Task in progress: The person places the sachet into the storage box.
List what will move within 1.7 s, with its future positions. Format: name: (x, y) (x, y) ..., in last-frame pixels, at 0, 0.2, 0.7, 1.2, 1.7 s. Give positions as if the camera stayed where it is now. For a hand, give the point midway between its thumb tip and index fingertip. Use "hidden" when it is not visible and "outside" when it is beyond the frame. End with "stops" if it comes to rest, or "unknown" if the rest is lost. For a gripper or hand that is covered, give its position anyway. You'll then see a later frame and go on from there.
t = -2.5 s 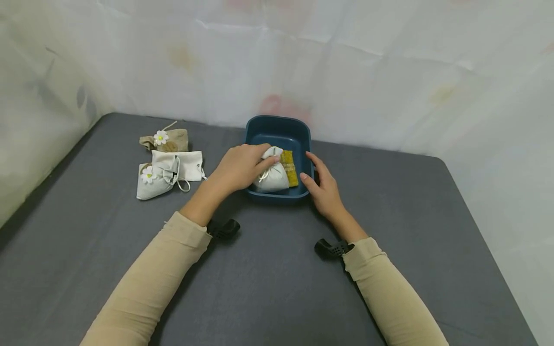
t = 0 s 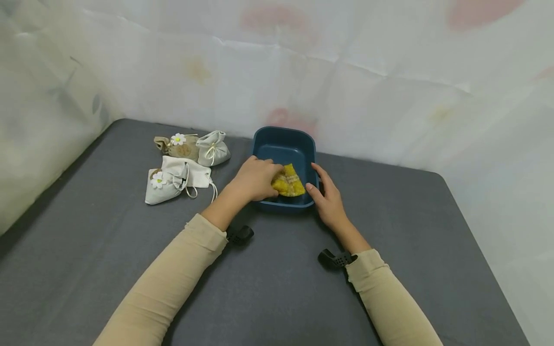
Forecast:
yellow patterned sachet: (287, 182) (288, 181) (282, 177) (281, 167) (258, 147)
left hand: (277, 182) (278, 180) (279, 177) (278, 167) (257, 146)

